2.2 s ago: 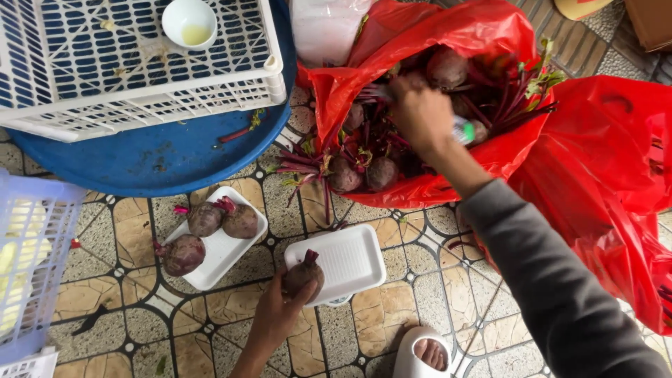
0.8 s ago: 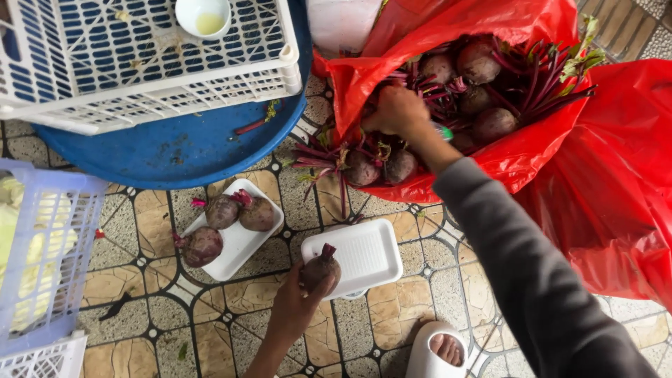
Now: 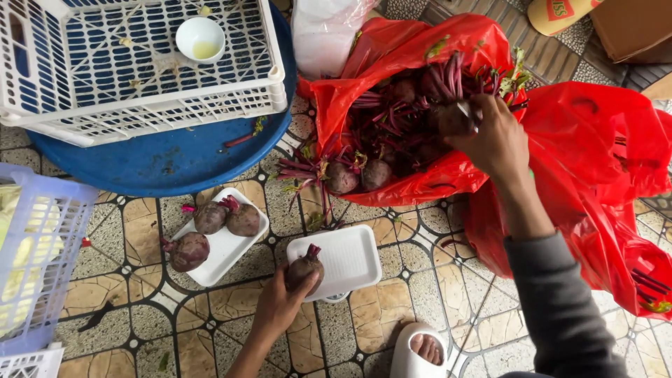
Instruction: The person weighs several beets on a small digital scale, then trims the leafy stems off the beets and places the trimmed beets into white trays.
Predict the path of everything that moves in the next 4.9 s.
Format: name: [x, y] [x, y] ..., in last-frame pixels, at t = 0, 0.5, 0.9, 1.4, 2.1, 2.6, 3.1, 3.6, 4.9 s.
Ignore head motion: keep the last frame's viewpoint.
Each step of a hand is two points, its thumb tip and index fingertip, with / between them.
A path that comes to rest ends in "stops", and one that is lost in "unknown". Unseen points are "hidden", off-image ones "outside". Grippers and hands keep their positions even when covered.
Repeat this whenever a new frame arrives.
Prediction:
utility knife with green tip: [467, 113] [454, 142] [430, 136] [438, 143] [455, 157] [475, 140] hidden hidden [448, 83]
large beet with purple stalks: [454, 119] [410, 111] [410, 111] [410, 111] [426, 93] hidden hidden hidden hidden
right hand: [453, 142]/[477, 98] [389, 151]/[379, 142] [382, 149]/[374, 146] [389, 155]/[379, 116] [444, 75]/[432, 101] [427, 101]/[425, 75] [367, 156]/[365, 135] [388, 99]/[391, 92] [377, 77]/[387, 50]

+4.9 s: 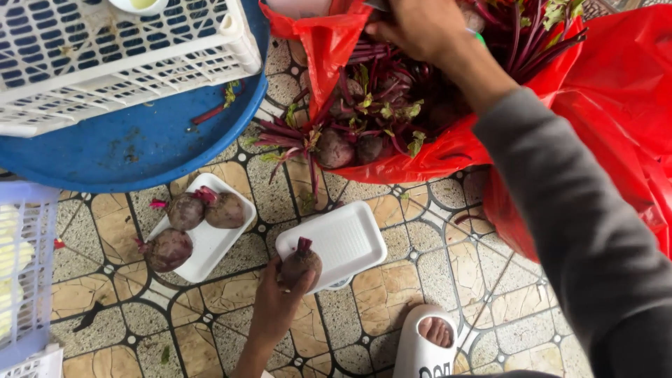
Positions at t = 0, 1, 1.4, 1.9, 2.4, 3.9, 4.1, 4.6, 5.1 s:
dark beet with short trimmed stem: [300, 269] [293, 279] [303, 284] stops
utility knife with green tip: [472, 35] [449, 182] [428, 222] [431, 252] [450, 235] hidden hidden [441, 162] [437, 190]
round grey-brown beet: hidden [411, 152] [374, 197] [304, 208] [369, 196] [379, 193] [382, 192] [376, 170] [394, 138]
left hand: [312, 280]/[293, 260] [308, 286]/[288, 253] [276, 279]/[249, 225] [330, 207]/[315, 197] [372, 169]/[369, 178] [397, 185]/[380, 173] [400, 191]/[385, 168] [401, 158]/[373, 153] [426, 106]/[381, 128]
right hand: [378, 35]/outside [449, 146]/[422, 123] [389, 188]/[378, 166] [422, 175]/[404, 168] [434, 212]/[432, 204] [420, 190]/[417, 194] [427, 192]/[422, 198] [421, 161]/[411, 175] [435, 132]/[421, 141]

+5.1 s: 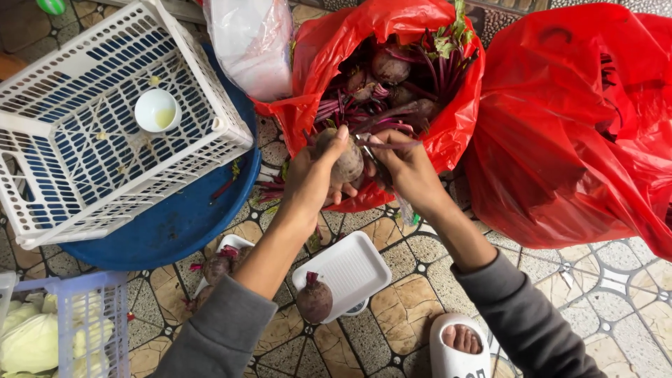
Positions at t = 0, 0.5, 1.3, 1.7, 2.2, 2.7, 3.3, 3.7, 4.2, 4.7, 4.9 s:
utility knife with green tip: [395, 189] [447, 174] [384, 164] [346, 157] [362, 191] [356, 196] [382, 173] [358, 140] [343, 153] [361, 188] [361, 193]
round grey-brown beet: [340, 159] [316, 146] [318, 167] [317, 167] [305, 159] [301, 162] [298, 151] [298, 158] [304, 158] [305, 155] [312, 157]
left hand: [345, 130]/[336, 153] [328, 130]/[305, 141] [331, 153]/[308, 152] [336, 161]/[305, 149] [330, 164]/[287, 144] [326, 163]/[289, 151] [330, 154]/[285, 135] [335, 172]/[286, 132] [340, 175]/[295, 132] [333, 175]/[299, 127] [330, 175]/[306, 130]
right hand: [377, 144]/[369, 154] [396, 99]/[406, 96] [358, 142]/[355, 145] [346, 150]/[348, 163] [343, 152]/[340, 163] [337, 159]/[333, 165] [368, 117]/[362, 121] [359, 139]/[357, 148] [344, 147]/[341, 159] stops

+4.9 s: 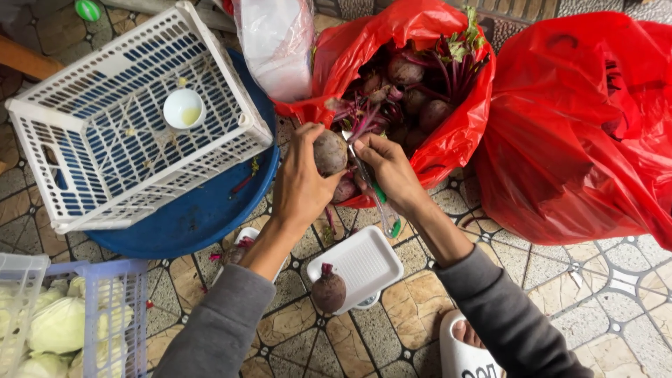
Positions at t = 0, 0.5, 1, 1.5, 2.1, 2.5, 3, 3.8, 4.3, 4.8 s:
utility knife with green tip: [374, 187] [393, 179] [404, 163] [376, 161] [370, 161] [367, 165] [378, 160] [382, 154] [387, 176] [392, 217]
round grey-brown beet: [328, 152] [322, 147] [329, 162] [352, 191] [349, 194] [350, 199] [331, 182] [331, 179] [331, 186] [313, 208]
left hand: [345, 170]/[323, 126] [347, 164]/[312, 122] [316, 140]/[318, 145] [353, 156]/[355, 161] [362, 160]/[366, 160] [364, 164]/[374, 167] [347, 157]/[344, 163] [347, 158]/[340, 150] [350, 167]/[352, 155] [318, 178]/[324, 187]
right hand: [360, 144]/[356, 157] [384, 120]/[378, 132] [404, 151]/[397, 144] [379, 164]/[374, 152] [373, 165]/[369, 155] [370, 162]/[369, 156] [380, 157]/[378, 157] [382, 153]/[382, 152] [362, 165]/[363, 154] [346, 200]/[342, 157]

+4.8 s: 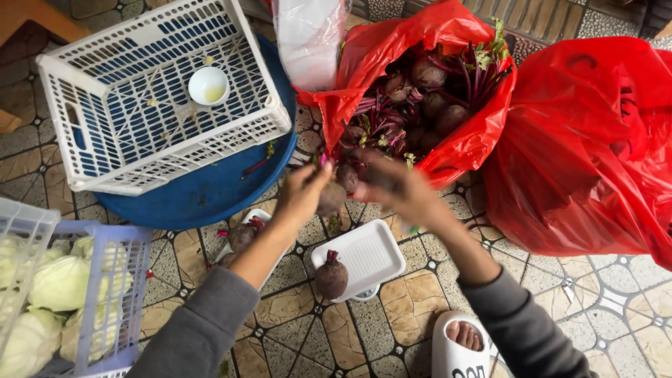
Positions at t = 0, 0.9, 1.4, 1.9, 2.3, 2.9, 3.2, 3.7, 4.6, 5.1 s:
dark beet with short trimmed stem: [331, 278] [338, 288] [338, 287] [346, 286] [354, 285] [371, 284] [368, 283] [362, 275] [346, 274] [341, 274]
utility knife with green tip: [404, 215] [414, 274] [417, 271] [425, 273] [450, 268] [544, 127] [538, 121] [525, 124] [444, 189] [484, 210]
round grey-brown beet: [330, 197] [317, 335] [308, 336] [308, 325] stops
beet with long leafy stems: [453, 119] [453, 119] [453, 119] [453, 119] [453, 119] [464, 112] [458, 113] [434, 110] [413, 172] [414, 202]
left hand: [334, 169]/[337, 180] [362, 301]/[344, 258] [360, 298]/[335, 253] [368, 298]/[333, 250] [373, 301]/[338, 252] [370, 297]/[353, 264] [380, 303]/[357, 261] [370, 285]/[346, 264] [354, 273]/[337, 257] [350, 274]/[330, 263]
right hand: [361, 194]/[361, 151] [398, 287]/[392, 257] [395, 293]/[394, 248] [401, 292]/[410, 245] [425, 272]/[443, 233] [465, 118]/[457, 98] [462, 123]/[455, 95] [441, 125]/[444, 89] [426, 187]/[428, 152] [429, 210]/[423, 187]

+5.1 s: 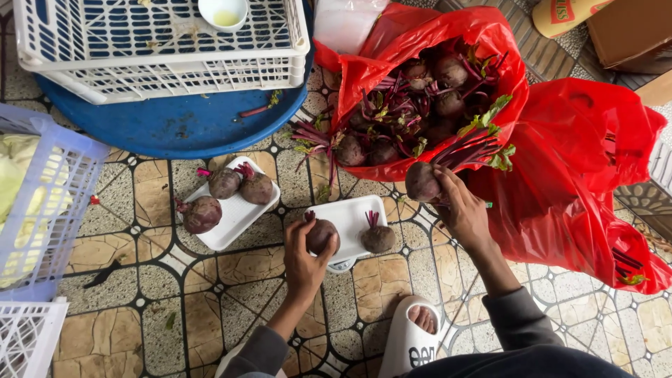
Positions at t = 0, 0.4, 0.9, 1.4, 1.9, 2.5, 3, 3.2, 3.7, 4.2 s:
utility knife with green tip: [484, 204] [480, 209] [481, 210] [480, 211] [480, 212] [505, 213] [528, 148] [521, 147] [473, 112] [431, 157]
beet with long leafy stems: [423, 182] [420, 186] [422, 186] [422, 186] [422, 188] [443, 175] [466, 132] [461, 127] [440, 85] [438, 103]
white foam tray: [348, 228] [346, 226] [336, 222] stops
left hand: [337, 236]/[318, 221] [340, 239]/[315, 225] [331, 237]/[304, 222] [333, 239]/[297, 216] [333, 241]/[293, 216] [287, 249]/[257, 204] [411, 163]/[409, 131] [442, 158]/[421, 129] [465, 327]/[428, 296] [413, 317]/[391, 272]
right hand: [431, 194]/[436, 170] [430, 197]/[434, 174] [429, 197]/[436, 175] [430, 197]/[435, 175] [436, 198]/[434, 175] [449, 188]/[463, 163] [476, 127]/[475, 118] [466, 127]/[464, 117] [412, 105]/[409, 92] [390, 154]/[387, 128]

